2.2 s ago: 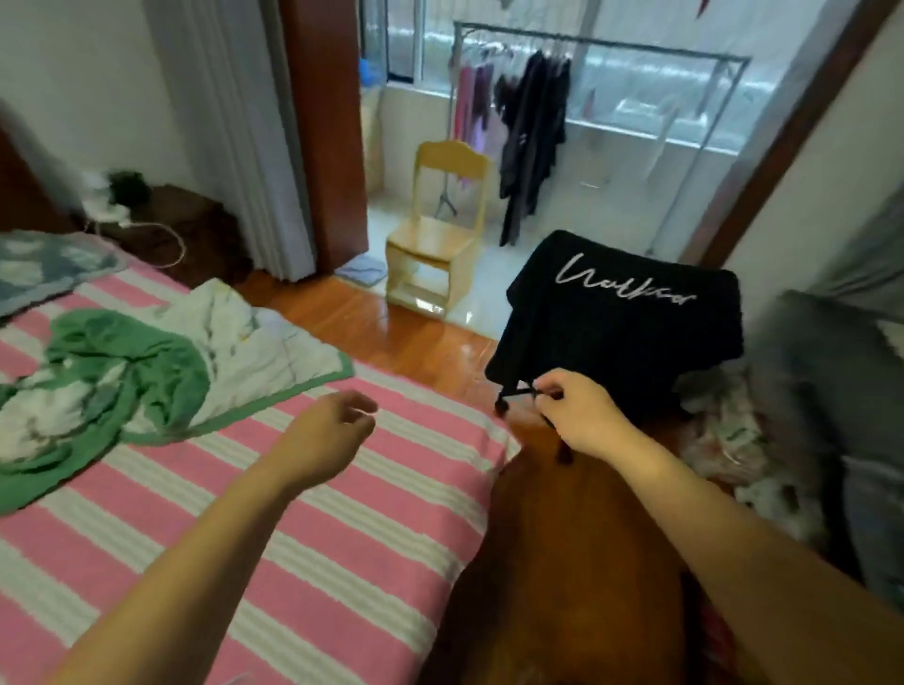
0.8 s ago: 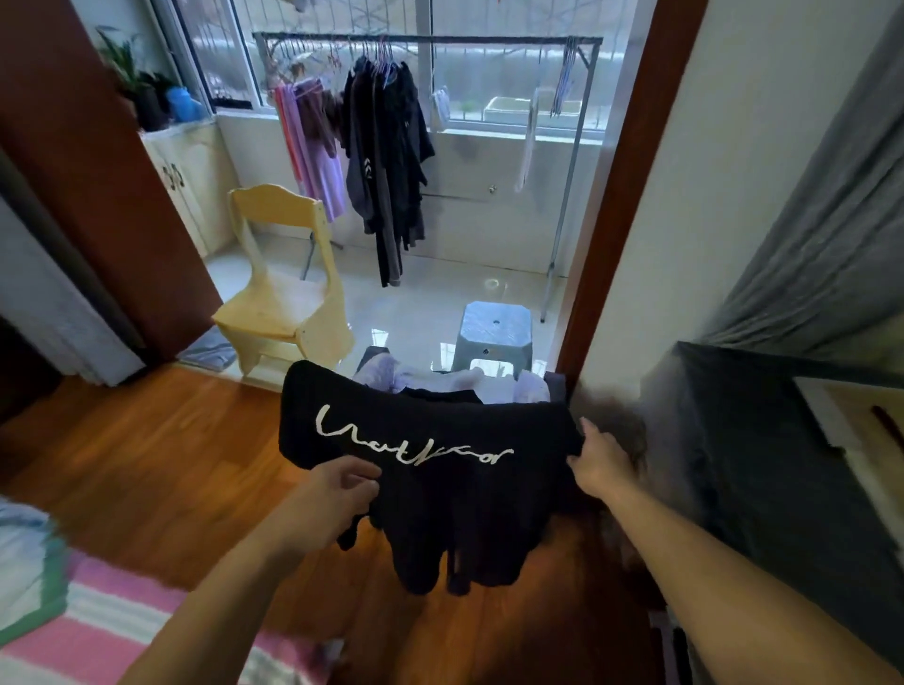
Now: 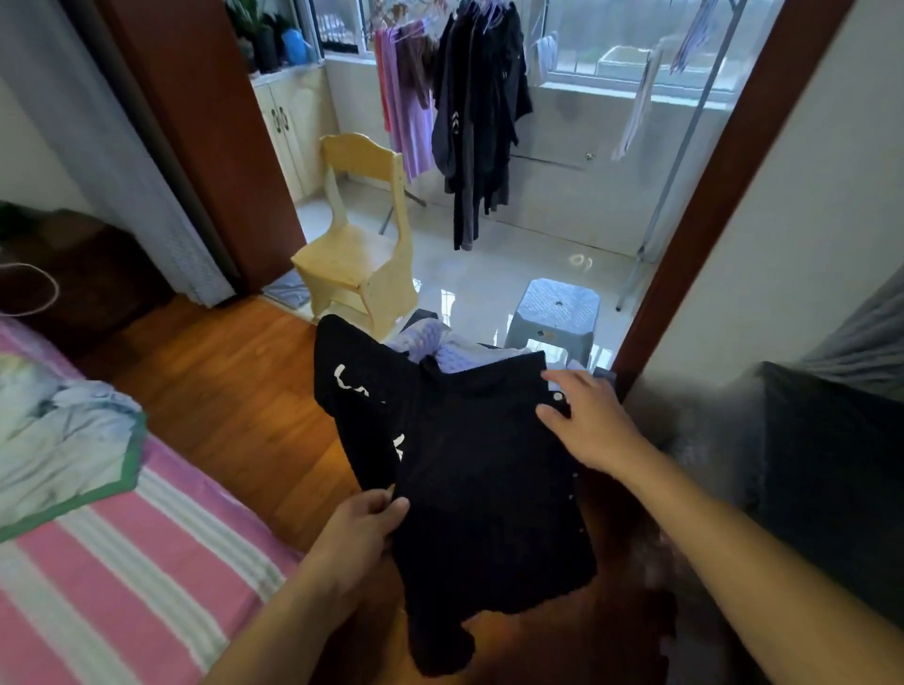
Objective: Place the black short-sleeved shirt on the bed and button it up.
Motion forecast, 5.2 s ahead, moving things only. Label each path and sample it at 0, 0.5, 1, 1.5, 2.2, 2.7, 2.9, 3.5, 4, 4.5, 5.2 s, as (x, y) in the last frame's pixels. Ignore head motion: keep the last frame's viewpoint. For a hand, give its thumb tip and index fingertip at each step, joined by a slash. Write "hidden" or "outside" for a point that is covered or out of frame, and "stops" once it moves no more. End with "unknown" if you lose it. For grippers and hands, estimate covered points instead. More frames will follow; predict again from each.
black short-sleeved shirt: (473, 487) (442, 477) (373, 510) (156, 655) outside hidden hidden outside outside outside outside
left hand: (410, 504)/(422, 521) (350, 487)/(357, 493) (291, 496)/(301, 487) outside unknown
right hand: (539, 403)/(539, 378) (486, 387)/(499, 394) (413, 434)/(392, 390) (209, 381)/(145, 343) unknown

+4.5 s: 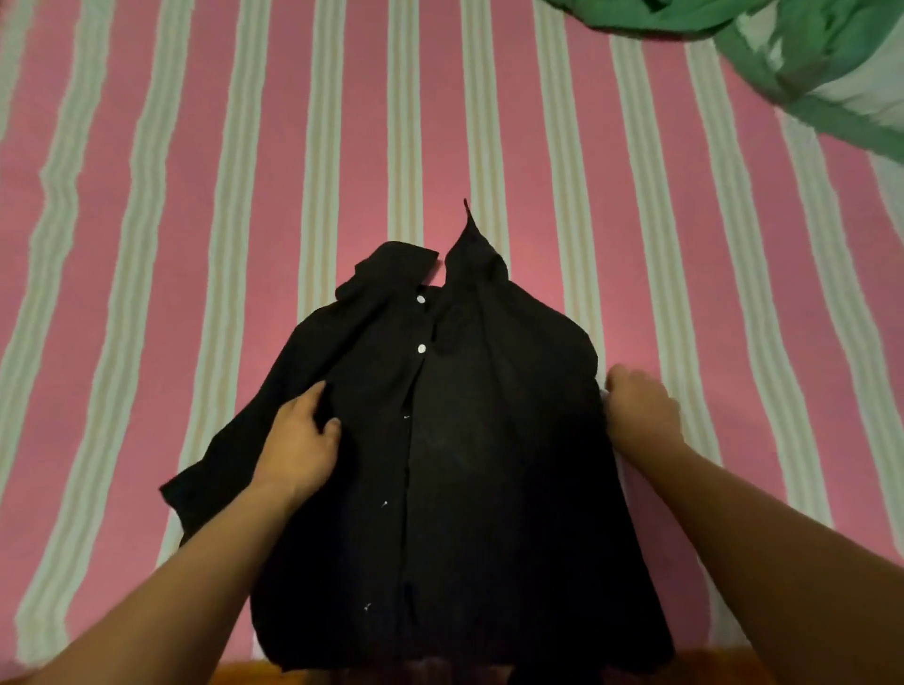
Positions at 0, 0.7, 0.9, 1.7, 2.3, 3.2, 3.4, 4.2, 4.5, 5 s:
black short-sleeved shirt: (438, 473) (441, 466) (434, 472) (424, 475) (408, 475) (415, 439) (417, 433) (401, 419) (399, 427) (400, 435)
light blue wire hanger: (516, 291) (611, 135) (544, 277) (541, 348) (436, 362) (434, 343) stops
left hand: (336, 420)/(320, 380) (298, 398)/(279, 358) (235, 426)/(231, 437) (409, 374)/(382, 356) (370, 316)/(369, 346) (333, 325)/(323, 307) (331, 306)/(322, 301) (316, 279)/(306, 276) (338, 316)/(309, 285) (285, 295)/(285, 286)
right hand: (608, 396)/(614, 396) (673, 264)/(650, 262) (604, 401)/(584, 398) (640, 463)/(631, 474) (544, 388)/(540, 396) (528, 296)/(545, 278) (606, 285)/(619, 242) (496, 297)/(513, 311) (438, 326)/(453, 294) (496, 291)/(502, 281)

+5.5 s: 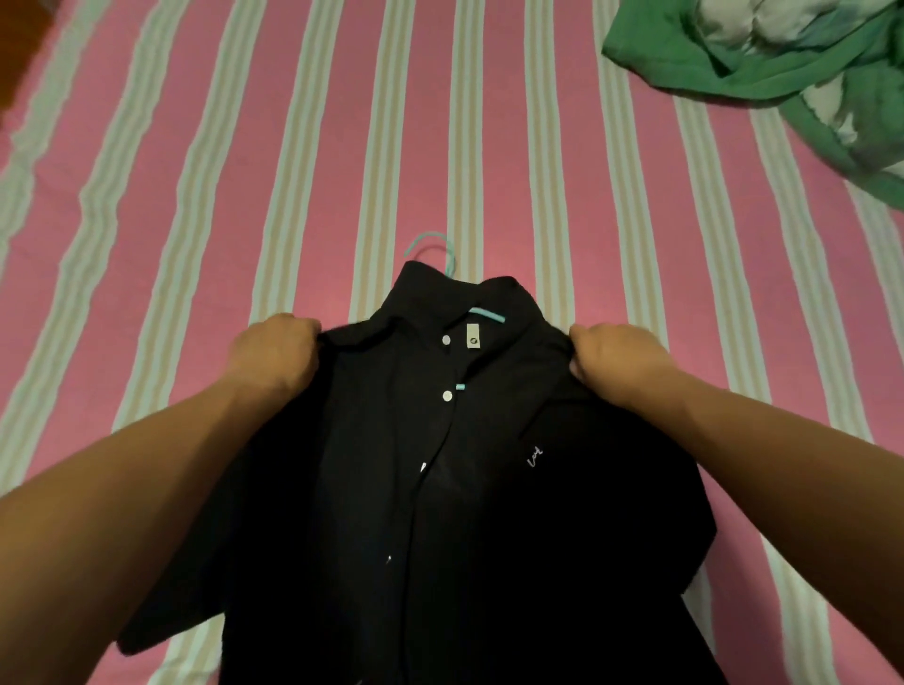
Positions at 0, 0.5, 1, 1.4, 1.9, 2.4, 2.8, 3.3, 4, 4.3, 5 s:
black short-sleeved shirt: (452, 501) (458, 430) (444, 483) (497, 561) (470, 536) (485, 656) (435, 644) (478, 591) (469, 575) (469, 558) (458, 594)
light blue wire hanger: (473, 318) (443, 173) hidden hidden hidden hidden hidden hidden hidden hidden hidden
left hand: (305, 338)/(306, 345) (423, 417)/(403, 368) (345, 658)/(296, 588) outside (445, 623)/(450, 575) (439, 669)/(425, 669) (413, 647)/(424, 628) outside/(462, 636) (416, 580)/(433, 576) (454, 561)/(453, 546) (456, 615)/(457, 625)
right hand: (581, 350)/(590, 350) (522, 378)/(523, 339) (694, 626)/(692, 565) outside/(574, 660) (585, 557)/(613, 516) outside/(867, 679) outside outside/(744, 676) (544, 617)/(546, 616) (512, 636)/(524, 653) (471, 618)/(480, 629)

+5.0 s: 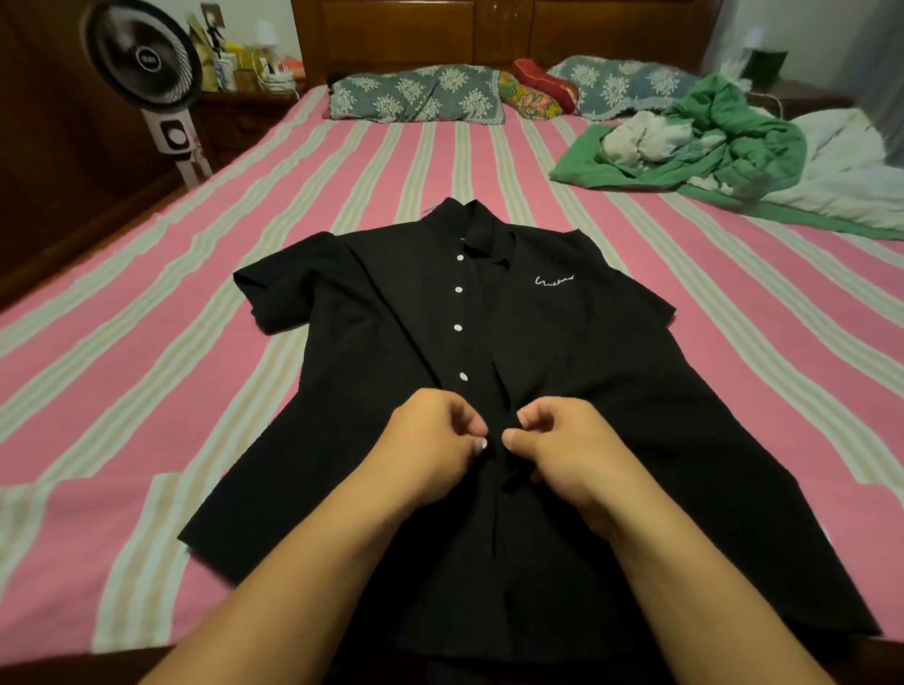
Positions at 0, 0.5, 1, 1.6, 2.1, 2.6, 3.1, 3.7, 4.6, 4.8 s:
left hand: (480, 438)/(482, 436) (485, 441)/(489, 437) (480, 443)/(475, 436) (484, 445)/(483, 440) (487, 438)/(486, 436) (474, 449)/(485, 439) (484, 435)/(477, 429) (488, 439)/(479, 423) (484, 432)/(484, 419) (478, 429)/(476, 416)
right hand: (497, 433)/(506, 435) (492, 428)/(488, 424) (498, 430)/(493, 426) (506, 429)/(503, 422) (515, 446)/(496, 427) (488, 448)/(494, 413) (491, 451)/(488, 421) (486, 437)/(484, 420) (489, 430)/(491, 428) (482, 440)/(484, 438)

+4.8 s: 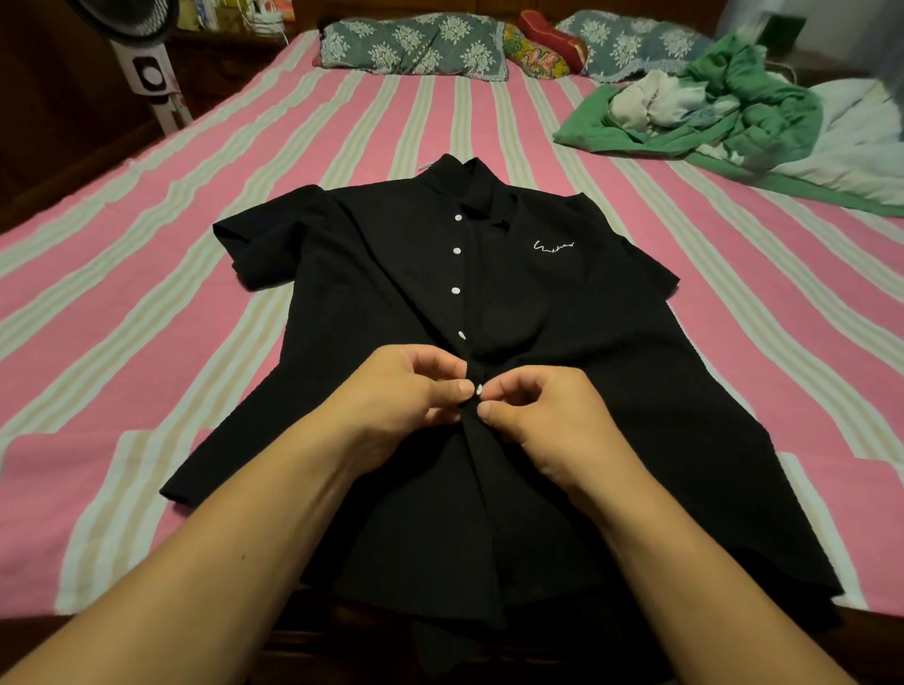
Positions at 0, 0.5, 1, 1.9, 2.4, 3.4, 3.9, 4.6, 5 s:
black short-sleeved shirt: (472, 362) (473, 363) (470, 372) (491, 501) (481, 454) (489, 438) (495, 433) (490, 433) (484, 437)
left hand: (472, 393)/(470, 380) (465, 396)/(455, 379) (332, 395)/(320, 373) (290, 577)/(266, 575) (402, 450)/(391, 459) (483, 464)/(477, 468) (468, 417)/(468, 422) (484, 439)/(484, 431) (471, 441)/(494, 436)
right hand: (476, 404)/(478, 402) (489, 396)/(496, 411) (595, 405)/(613, 394) (791, 556)/(810, 551) (555, 462)/(541, 450) (521, 437)/(507, 429) (516, 412)/(513, 423) (491, 426)/(486, 428) (505, 449)/(476, 443)

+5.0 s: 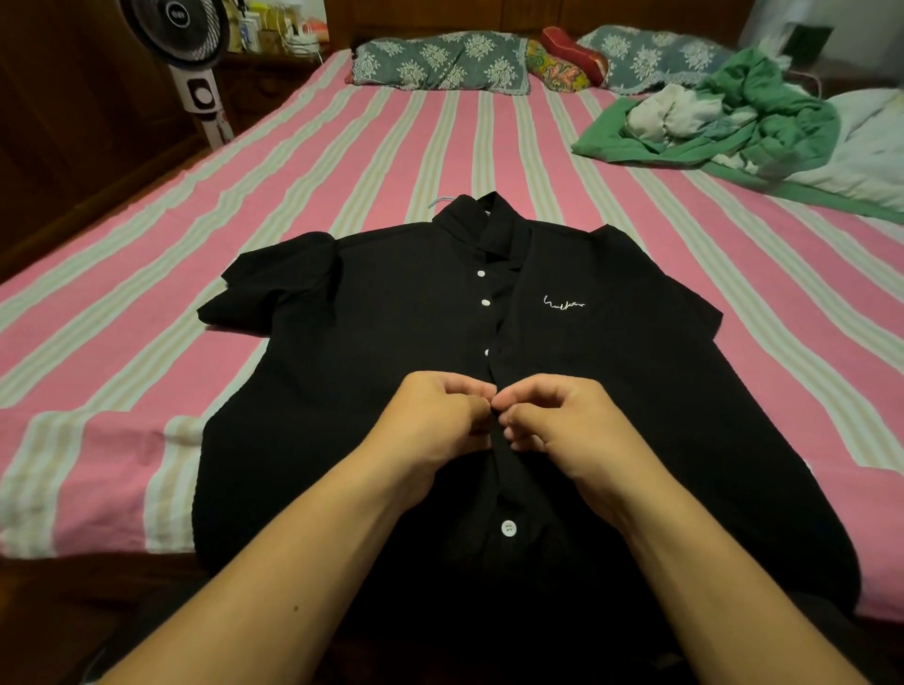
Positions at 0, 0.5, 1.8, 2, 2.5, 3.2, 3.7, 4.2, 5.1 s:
left hand: (486, 414)/(506, 409) (494, 402)/(495, 394) (474, 393)/(475, 383) (479, 400)/(479, 388) (486, 407)/(485, 402) (445, 386)/(470, 369) (493, 356)/(497, 357) (491, 349)/(494, 349) (484, 343)/(492, 344)
right hand: (516, 422)/(490, 414) (510, 406)/(503, 392) (497, 415)/(490, 397) (498, 411)/(488, 403) (505, 412)/(510, 423) (518, 380)/(520, 378) (529, 358)/(527, 354) (489, 346)/(496, 354) (490, 362)/(495, 353)

